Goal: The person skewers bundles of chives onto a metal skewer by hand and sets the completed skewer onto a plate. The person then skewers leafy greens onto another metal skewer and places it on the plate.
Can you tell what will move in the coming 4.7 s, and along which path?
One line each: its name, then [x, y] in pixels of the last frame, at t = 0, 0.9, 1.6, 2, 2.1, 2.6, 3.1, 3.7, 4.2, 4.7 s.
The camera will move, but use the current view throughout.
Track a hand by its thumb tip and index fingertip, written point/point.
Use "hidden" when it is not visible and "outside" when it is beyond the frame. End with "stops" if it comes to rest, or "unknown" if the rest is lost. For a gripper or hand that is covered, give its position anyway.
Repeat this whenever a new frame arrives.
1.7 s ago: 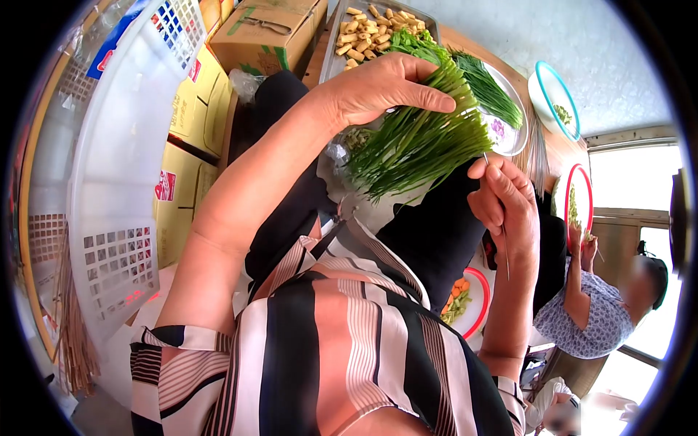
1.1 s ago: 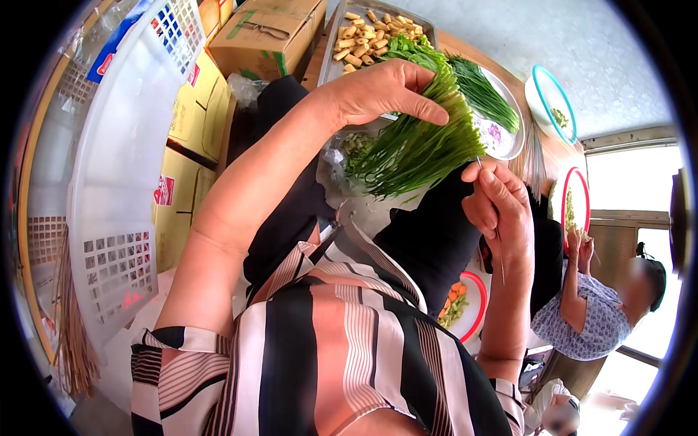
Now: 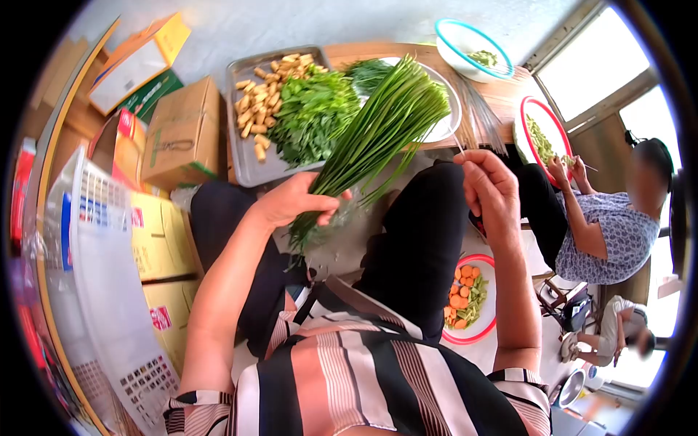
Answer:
bundle of green chives: [376, 131] [399, 86] stops
thin metal skewer: [458, 145] [451, 103] hidden hidden hidden hidden hidden hidden hidden hidden
thin metal skewer: hidden hidden hidden hidden hidden [484, 131] [482, 138] [352, 187] [391, 171] [396, 160]
left hand: [339, 203]/[348, 193] [353, 118]/[358, 110] [329, 163]/[335, 155] [334, 164]/[339, 156] [334, 165]/[339, 157] [330, 166]/[334, 161] [348, 153]/[352, 151] [354, 193]/[360, 204] [332, 100]/[334, 90] [324, 104]/[328, 92]
right hand: [468, 163]/[456, 162] [450, 114]/[449, 112] [484, 145]/[485, 148] [477, 142]/[478, 146] [480, 142]/[480, 144] [480, 138]/[479, 139] [487, 138]/[484, 144] [383, 162]/[368, 161] [402, 125]/[388, 131] [404, 121]/[388, 127]

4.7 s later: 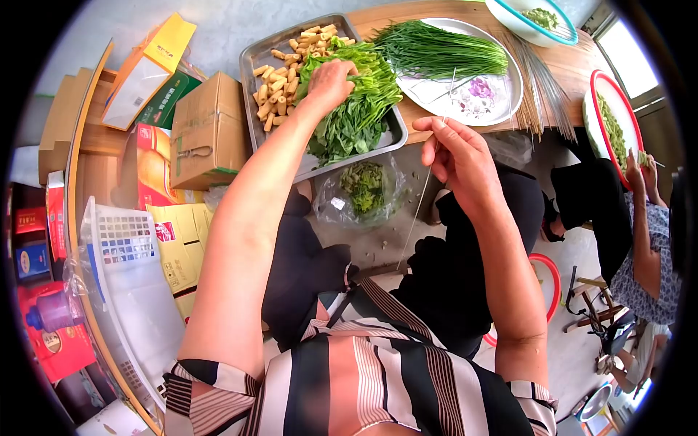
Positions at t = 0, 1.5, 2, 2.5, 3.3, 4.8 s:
thin metal skewer: [428, 180] [415, 215] [354, 291] [345, 299] [331, 256] [349, 296]
bunch of leafy greens: [333, 71] [301, 177] [282, 242] [271, 255] [292, 270] [289, 252]
left hand: [348, 87]/[352, 71] [294, 130]/[312, 129] [279, 213]/[283, 198] [262, 225]/[263, 208] [285, 241]/[288, 224] [268, 226]/[269, 211]
right hand: [438, 122]/[417, 130] [400, 168]/[386, 166] [337, 274]/[326, 261] [329, 281]/[317, 268] [298, 241]/[302, 233] [332, 283]/[323, 261]

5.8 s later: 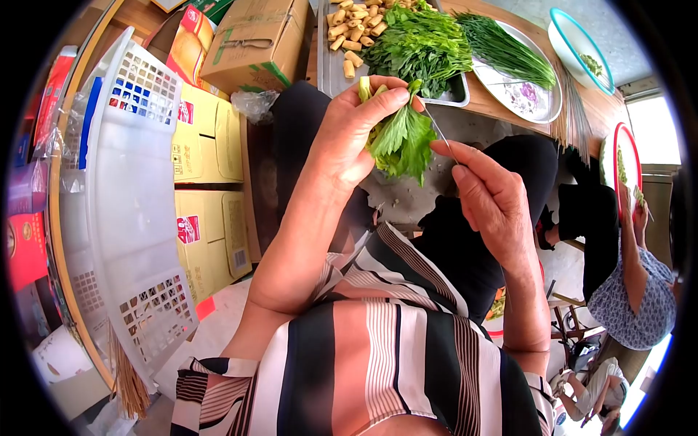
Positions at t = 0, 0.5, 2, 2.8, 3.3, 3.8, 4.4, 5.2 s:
thin metal skewer: [469, 193] [470, 195] [475, 151] [489, 145] [472, 192] [471, 190] [480, 187] [468, 192]
bunch of leafy greens: [401, 135] [397, 142] [417, 138] [432, 121] [408, 134] [412, 136] [437, 135] [411, 144]
left hand: [401, 92]/[403, 88] [406, 101]/[410, 93] [446, 159]/[440, 140] [439, 137]/[435, 124] [405, 91]/[397, 85] [414, 95]/[403, 89] [375, 84]/[399, 92] [403, 97]/[411, 93]
right hand: [460, 173]/[444, 154] [464, 176]/[445, 159] [448, 145]/[446, 135] [466, 132]/[463, 129] [464, 172]/[446, 170] [462, 170]/[445, 168] [470, 153]/[450, 153] [456, 168]/[439, 168]

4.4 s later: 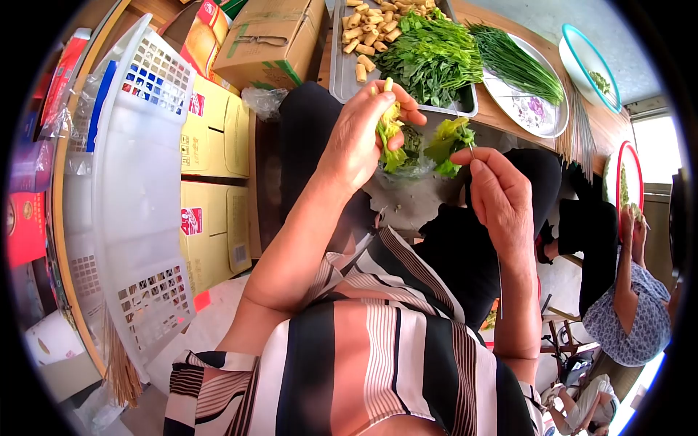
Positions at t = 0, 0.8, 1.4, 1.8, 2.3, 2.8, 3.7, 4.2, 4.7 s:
thin metal skewer: [485, 196] [474, 200] [470, 201] [470, 195] [480, 200] [473, 197] [462, 198] stops
bunch of leafy greens: [447, 144] [421, 151] [422, 151] [417, 153] [448, 153] [428, 152] [420, 151] stops
left hand: [390, 90]/[412, 99] [416, 104]/[424, 101] [423, 124]/[429, 121] [391, 103]/[411, 115] [372, 86]/[388, 97] [397, 90]/[425, 98] [402, 100]/[414, 94] [399, 100]/[408, 93] [403, 99]/[409, 90]
right hand: [477, 163]/[458, 162] [463, 177]/[447, 176] [454, 170]/[440, 170] [458, 164]/[443, 167] [473, 174]/[458, 177] [465, 175]/[449, 177] [452, 172]/[437, 176] stops

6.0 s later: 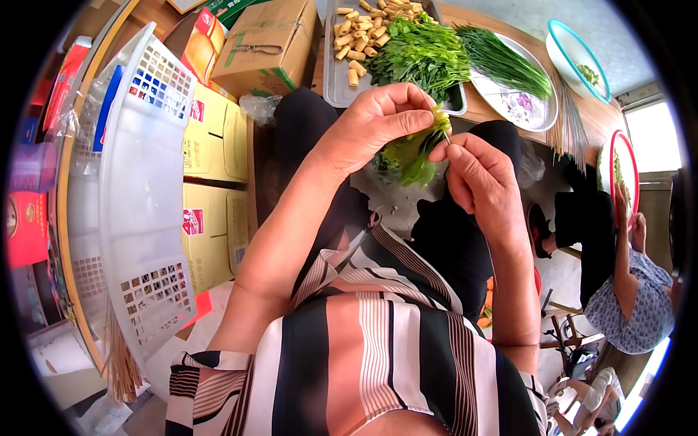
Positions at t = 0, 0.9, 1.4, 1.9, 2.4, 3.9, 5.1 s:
thin metal skewer: [466, 174] [516, 172] [516, 166] [513, 167] [510, 178] [469, 206] [464, 201]
bunch of leafy greens: [419, 150] [498, 138] [498, 134] [494, 135] [489, 145] [441, 165] [440, 163]
bunch of leafy greens: hidden [440, 30] [434, 33] [419, 40] [404, 51] [400, 154] [402, 171]
left hand: [428, 115]/[435, 112] [449, 55]/[452, 47] [442, 60]/[440, 50] [420, 27]/[423, 26] [397, 10]/[410, 16] [408, 105]/[420, 107] [430, 136]/[433, 134]
right hand: [453, 147]/[436, 162] [515, 146]/[501, 153] [514, 146]/[501, 154] [511, 145]/[498, 153] [510, 153]/[495, 159] [460, 184]/[446, 195] [453, 179]/[438, 187]

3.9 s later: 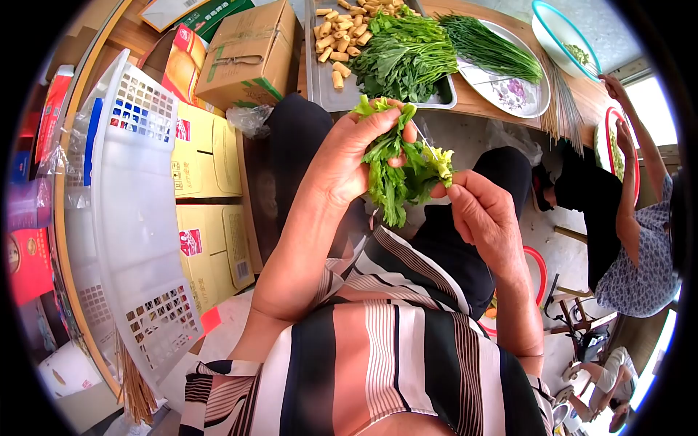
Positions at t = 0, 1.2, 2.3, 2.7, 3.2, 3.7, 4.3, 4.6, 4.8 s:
thin metal skewer: [464, 209] [457, 205] [455, 201] [452, 203] [449, 205] [448, 199] [447, 193] [461, 192] [467, 195]
bunch of leafy greens: [432, 169] [429, 167] [424, 170] [422, 172] [419, 174] [419, 167] [419, 159] [430, 160] [437, 159]
bunch of leafy greens: [387, 161] [390, 181] [379, 153] [376, 151] [376, 153] [376, 153] [386, 165] [375, 164] [362, 159]
left hand: [391, 109]/[405, 109] [416, 141]/[420, 138] [389, 125]/[391, 120] [390, 124]/[387, 114] [391, 126]/[385, 117] [393, 128]/[384, 120] [390, 127]/[399, 128] [362, 121]/[377, 122] [368, 120]/[376, 114]

